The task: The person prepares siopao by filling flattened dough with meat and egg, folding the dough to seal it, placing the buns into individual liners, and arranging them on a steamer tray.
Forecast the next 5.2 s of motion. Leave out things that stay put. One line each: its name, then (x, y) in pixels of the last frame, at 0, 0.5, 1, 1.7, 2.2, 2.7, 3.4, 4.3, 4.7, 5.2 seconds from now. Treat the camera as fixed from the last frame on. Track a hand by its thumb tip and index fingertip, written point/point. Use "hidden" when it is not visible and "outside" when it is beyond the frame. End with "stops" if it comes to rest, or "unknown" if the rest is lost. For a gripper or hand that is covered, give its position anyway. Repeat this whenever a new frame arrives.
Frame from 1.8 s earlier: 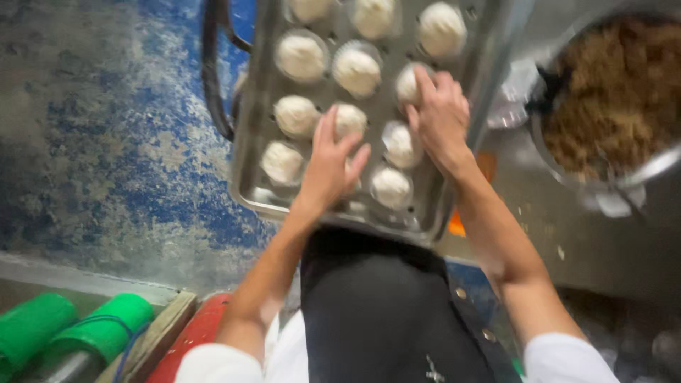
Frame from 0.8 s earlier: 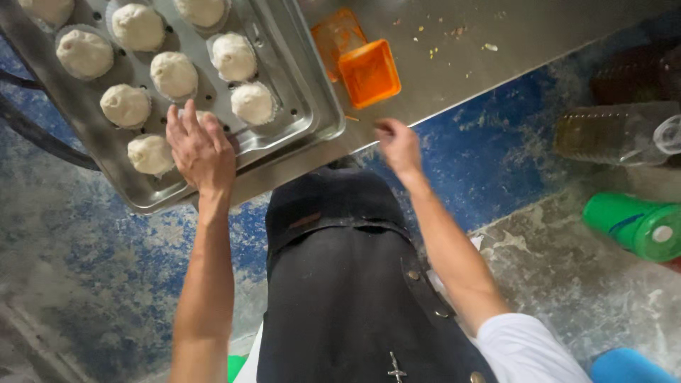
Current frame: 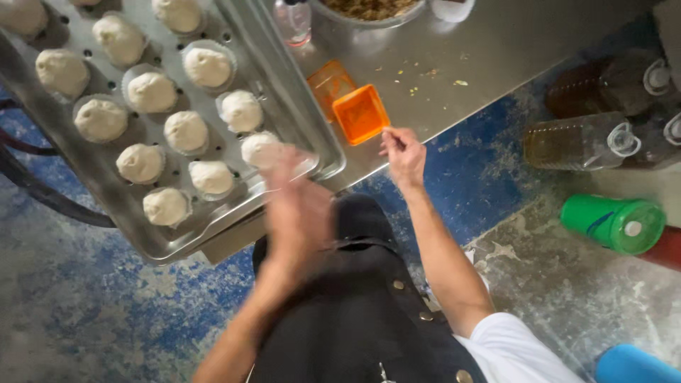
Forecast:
perforated metal steamer tray: (154, 101) (154, 101) (154, 101) (150, 124) (138, 126) (160, 143) (146, 107) (136, 74) (137, 78) (161, 130)
orange-tipped toothpick: (384, 130) (343, 148) (157, 188) (114, 92) (144, 52) (335, 176) (21, 63) outside outside (324, 147)
left hand: (302, 206)/(297, 180) (191, 290)/(200, 258) outside outside outside (2, 157)/(2, 147) outside outside outside (41, 152)/(29, 140)
right hand: (382, 135)/(382, 128) (348, 146)/(348, 145) (184, 190)/(168, 184) (128, 82)/(108, 79) (161, 51)/(155, 48) (339, 177)/(339, 174) (56, 72)/(34, 63) outside outside (331, 150)/(331, 148)

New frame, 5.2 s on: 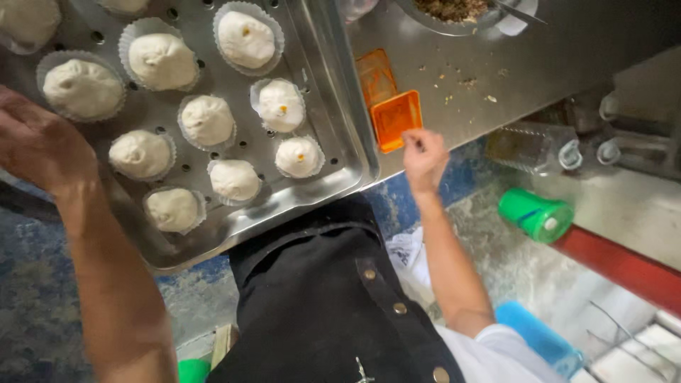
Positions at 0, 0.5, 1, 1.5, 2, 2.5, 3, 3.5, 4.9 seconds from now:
perforated metal steamer tray: (186, 96) (185, 84) (156, 69) (127, 43) (158, 81) (168, 107) (167, 92) (107, 81) (135, 70)
orange-tipped toothpick: (405, 135) (302, 131) (124, 62) outside (378, 120) (375, 146) (251, 141) (45, 134) (365, 162)
left hand: (46, 112)/(23, 94) outside outside outside outside outside outside/(18, 129) outside/(9, 136) (29, 180)/(5, 160)
right hand: (408, 138)/(409, 136) (320, 130)/(320, 127) (139, 60)/(123, 57) outside (383, 118)/(387, 118) (376, 145)/(380, 145) (162, 182)/(159, 186) (57, 136)/(46, 136) (364, 152)/(363, 153)

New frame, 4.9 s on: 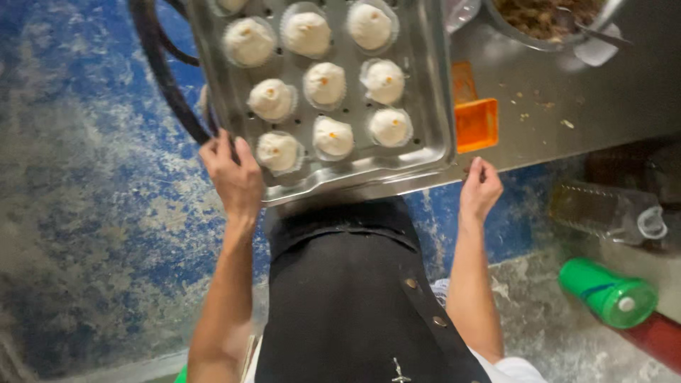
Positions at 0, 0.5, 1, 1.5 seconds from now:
perforated metal steamer tray: (319, 69) (316, 42) (318, 24) (327, 5)
left hand: (239, 141)/(224, 129) (239, 140)/(234, 139) (242, 127)/(250, 149) (270, 135)/(276, 143)
right hand: (470, 158)/(467, 161) (440, 125)/(447, 125) (447, 98)/(466, 104) (467, 73)/(486, 75)

